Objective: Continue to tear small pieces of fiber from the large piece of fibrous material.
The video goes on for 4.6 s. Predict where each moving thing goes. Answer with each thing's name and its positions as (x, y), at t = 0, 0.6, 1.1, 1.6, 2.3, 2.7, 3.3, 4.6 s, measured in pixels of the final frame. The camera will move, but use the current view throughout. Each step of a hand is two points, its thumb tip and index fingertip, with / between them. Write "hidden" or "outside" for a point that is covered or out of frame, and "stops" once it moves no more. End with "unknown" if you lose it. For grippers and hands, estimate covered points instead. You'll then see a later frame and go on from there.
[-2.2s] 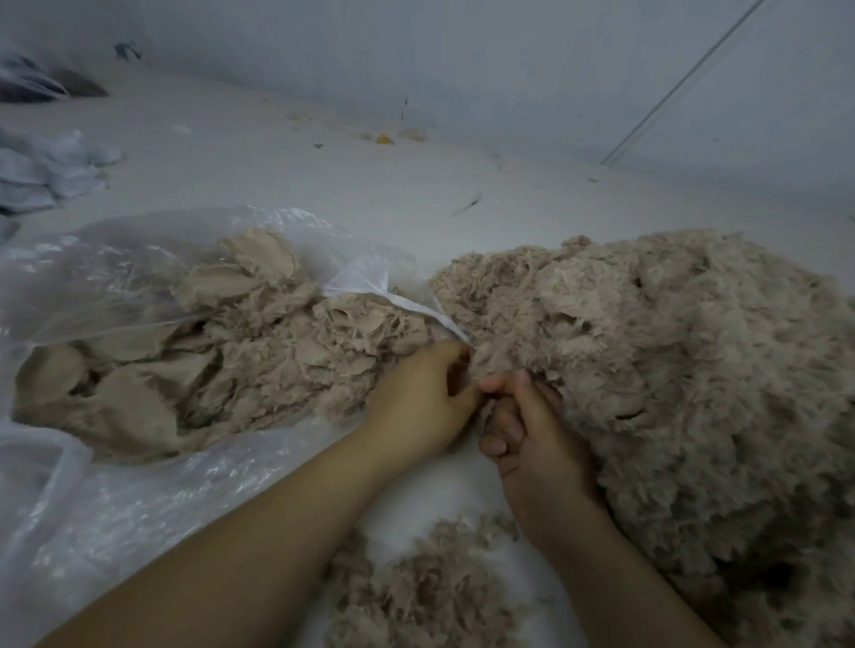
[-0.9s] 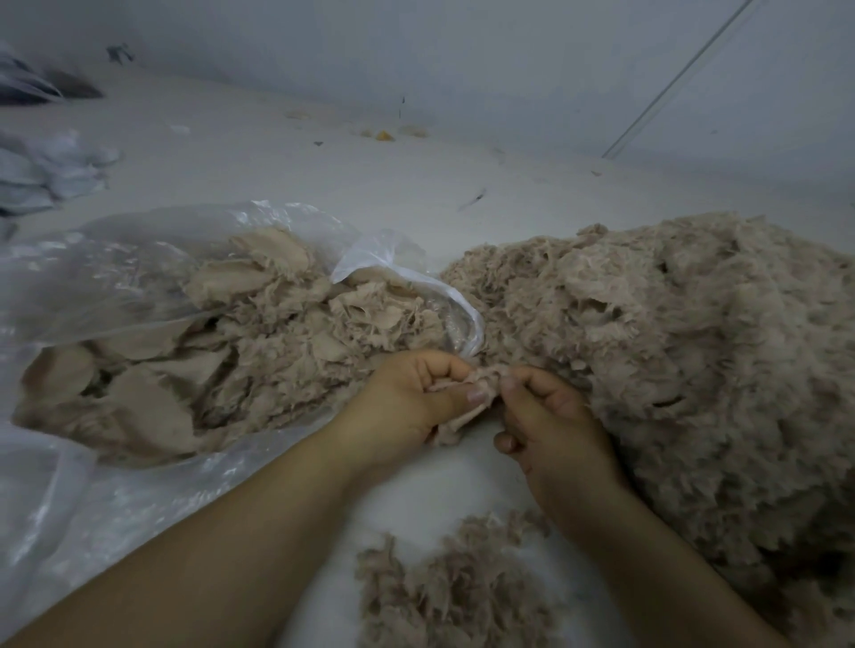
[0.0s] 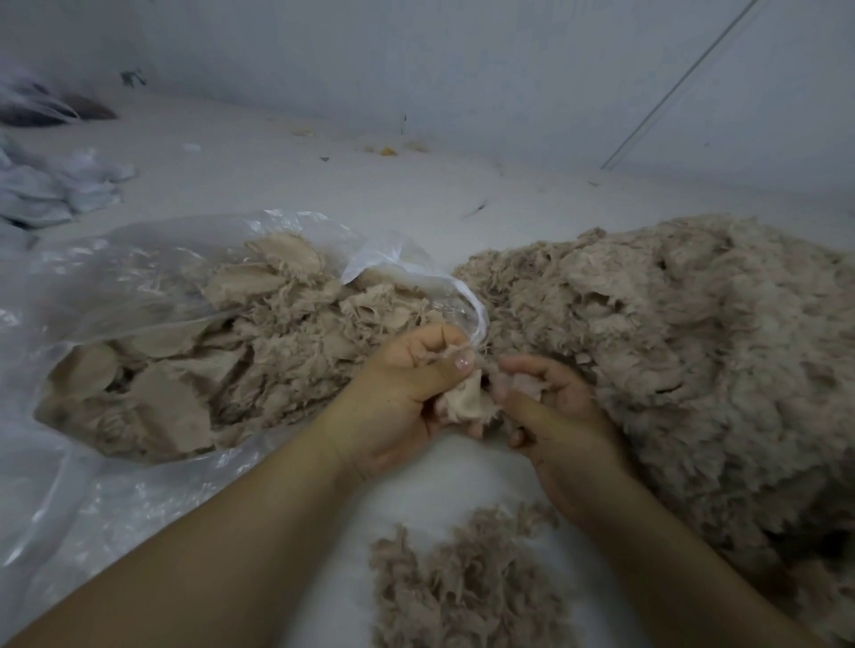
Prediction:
beige fiber piece: (474, 398) (482, 413) (489, 407) (489, 400) (500, 383) (499, 406) (506, 420) (496, 409)
left hand: (478, 358)/(474, 367) (501, 404)/(465, 383) (464, 395)/(460, 409) (474, 362)/(491, 377) (502, 380)/(488, 387) (455, 344)/(454, 363) (458, 345)/(453, 358) (506, 424)/(479, 434)
right hand: (488, 383)/(495, 366) (499, 389)/(477, 364) (504, 405)/(480, 364) (503, 395)/(491, 390) (512, 359)/(502, 404) (498, 389)/(498, 405) (502, 392)/(507, 408) (513, 371)/(487, 377)

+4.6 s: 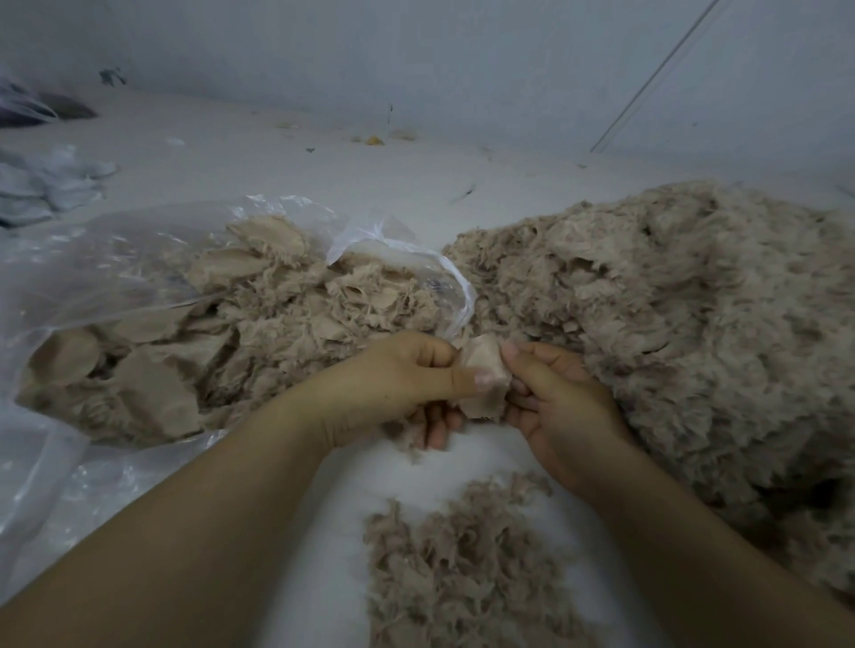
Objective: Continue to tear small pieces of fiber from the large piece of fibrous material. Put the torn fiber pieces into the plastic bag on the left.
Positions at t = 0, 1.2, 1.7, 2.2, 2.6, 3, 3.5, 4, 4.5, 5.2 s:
beige fiber piece: (482, 375) (467, 390) (482, 369) (437, 313) (402, 292) (367, 271) stops
beige fiber piece: hidden hidden hidden hidden hidden hidden hidden (486, 343) (472, 331) (469, 333)
left hand: (494, 392)/(468, 406) (465, 343)/(458, 363) (486, 434)/(464, 438) (407, 306)/(427, 304) (373, 319)/(363, 300) (431, 339)/(425, 326) (486, 380)/(496, 382) (467, 339)/(475, 354) (449, 324)/(473, 333) (465, 330)/(483, 335)
right hand: (501, 344)/(476, 352) (483, 369)/(483, 382) (492, 355)/(487, 369) (497, 349)/(492, 365) (511, 343)/(508, 372) (512, 356)/(521, 384) (512, 347)/(506, 380) (511, 341)/(498, 354) (504, 340)/(500, 354) (505, 336)/(494, 364)

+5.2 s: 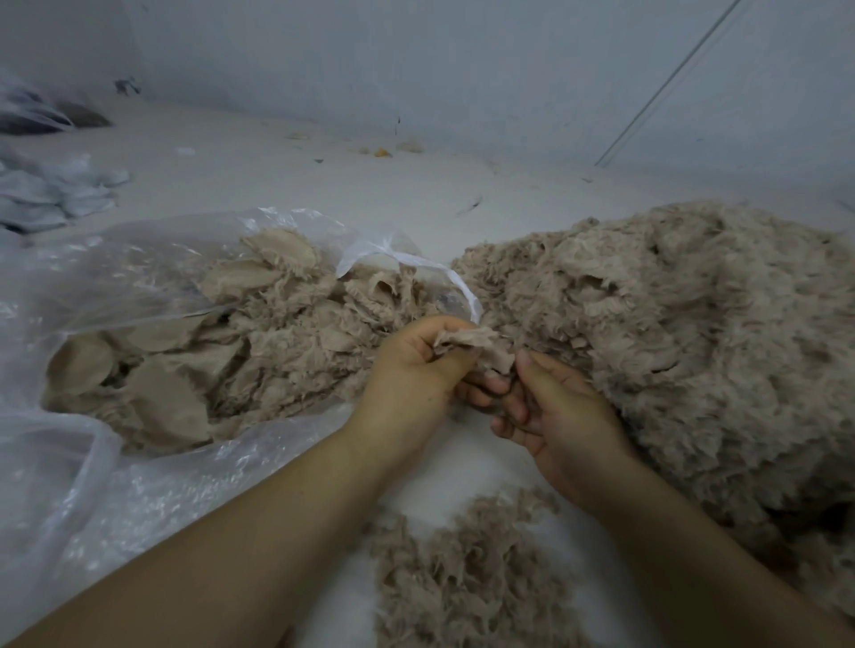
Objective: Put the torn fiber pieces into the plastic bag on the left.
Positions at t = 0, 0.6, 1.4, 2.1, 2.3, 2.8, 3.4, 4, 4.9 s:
beige fiber piece: (477, 347) (471, 347) (463, 337) (480, 386) (484, 381) (491, 375) (477, 370) (395, 302) (361, 311)
left hand: (473, 344)/(492, 350) (453, 334)/(457, 336) (467, 330)/(475, 346) (481, 364)/(480, 374) (450, 336)/(449, 350) (468, 344)/(468, 361) (451, 333)/(445, 338) (356, 308)/(373, 288) (483, 392)/(486, 404)
right hand: (513, 351)/(502, 379) (511, 356)/(502, 372) (484, 377)/(478, 378) (483, 374)/(501, 406) (495, 373)/(507, 403) (496, 365)/(503, 393) (494, 375)/(489, 379) (495, 374)/(489, 386) (498, 373)/(476, 355)

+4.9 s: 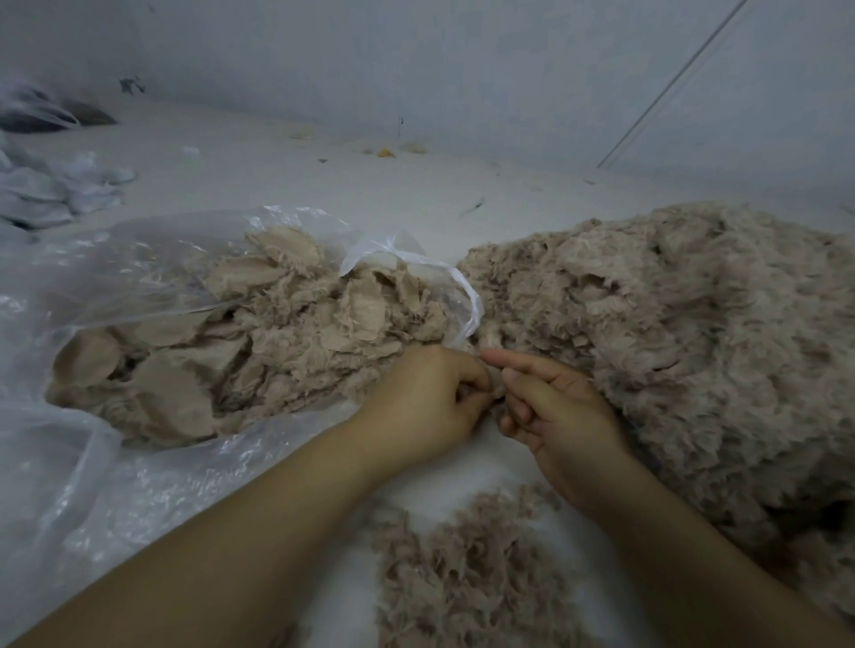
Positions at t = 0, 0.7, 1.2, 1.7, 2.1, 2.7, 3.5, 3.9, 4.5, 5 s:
beige fiber piece: hidden hidden hidden (477, 408) (491, 398) (490, 407) (500, 372) (480, 363) (467, 370) (488, 378)
left hand: (485, 390)/(488, 402) (491, 404)/(468, 397) (485, 409)/(488, 415) (461, 437)/(444, 435) (501, 416)/(489, 400) (472, 383)/(494, 393) (497, 363)/(501, 362) (451, 320)/(469, 322) (427, 322)/(428, 332) (485, 343)/(481, 382)
right hand: (500, 371)/(478, 352) (499, 372)/(490, 352) (504, 365)/(483, 347) (510, 361)/(489, 349) (510, 359)/(483, 352) (514, 355)/(493, 361) (488, 377)/(478, 356) (502, 383)/(487, 363) (513, 383)/(512, 381) (499, 356)/(485, 397)

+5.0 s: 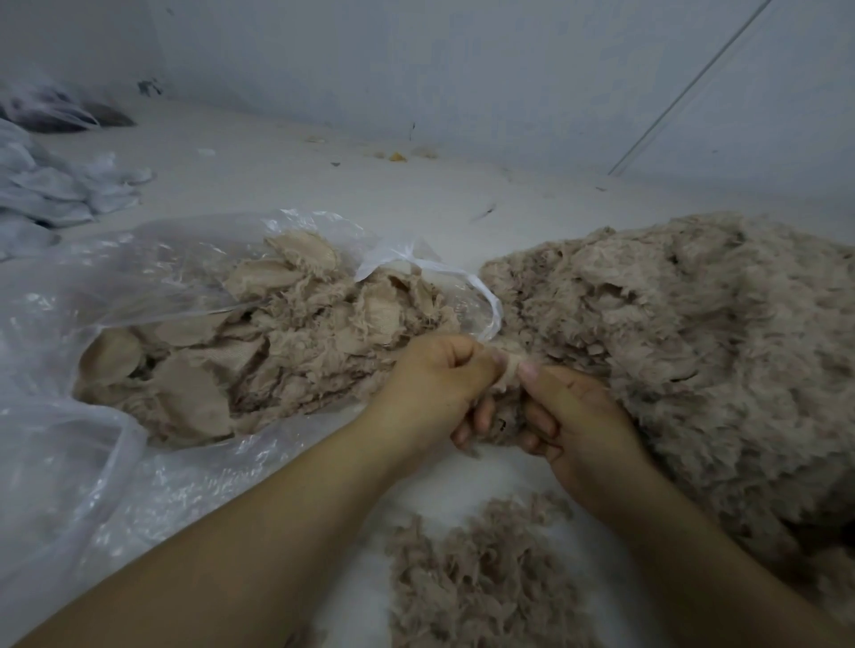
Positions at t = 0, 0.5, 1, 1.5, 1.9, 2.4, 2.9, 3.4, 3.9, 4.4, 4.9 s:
beige fiber piece: (502, 385) (511, 401) (504, 398) (497, 399) (501, 396) (506, 391) (509, 391) (501, 389) (510, 397) (446, 351) (392, 312)
left hand: (500, 350)/(496, 388) (520, 374)/(491, 373) (489, 373)/(485, 376) (489, 348)/(489, 381) (487, 332)/(473, 375) (503, 356)/(474, 374) (481, 421)/(460, 412) (445, 501)/(492, 489) (500, 382)/(513, 365) (369, 339)/(378, 337) (451, 383)/(456, 378)
right hand: (515, 363)/(500, 403) (517, 378)/(527, 394) (517, 379)/(527, 395) (512, 373)/(501, 383) (517, 369)/(499, 377) (523, 365)/(511, 376) (528, 360)/(513, 371) (521, 366)/(507, 381) (517, 371)/(495, 382) (537, 357)/(504, 377) (530, 362)/(498, 365)

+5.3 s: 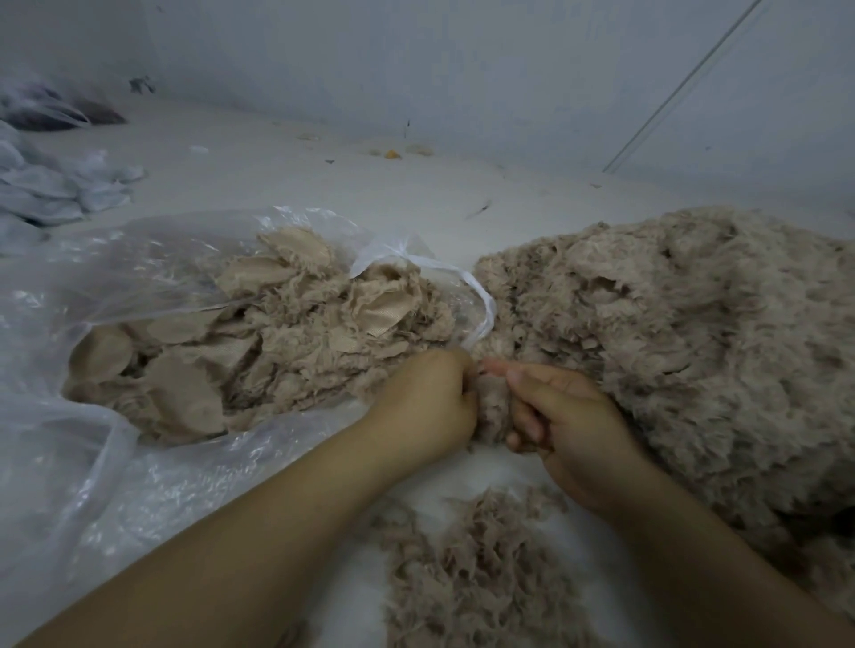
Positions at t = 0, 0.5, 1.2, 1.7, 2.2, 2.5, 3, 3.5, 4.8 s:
beige fiber piece: (492, 405) (500, 369) (479, 358) (494, 375) (497, 384) (520, 374) (509, 384) (517, 361) (498, 386)
left hand: (465, 382)/(460, 395) (491, 343)/(489, 360) (429, 310)/(430, 319) (487, 336)/(505, 331) (497, 358)/(488, 372) (517, 373)/(535, 376) (457, 385)/(471, 391) (530, 368)/(495, 386) (470, 331)/(478, 374)
right hand: (506, 371)/(477, 362) (496, 382)/(481, 347) (514, 363)/(522, 376) (487, 383)/(480, 360) (488, 384)/(493, 391) (517, 357)/(494, 384) (528, 350)/(495, 370) (491, 383)/(479, 399) (504, 370)/(498, 387)

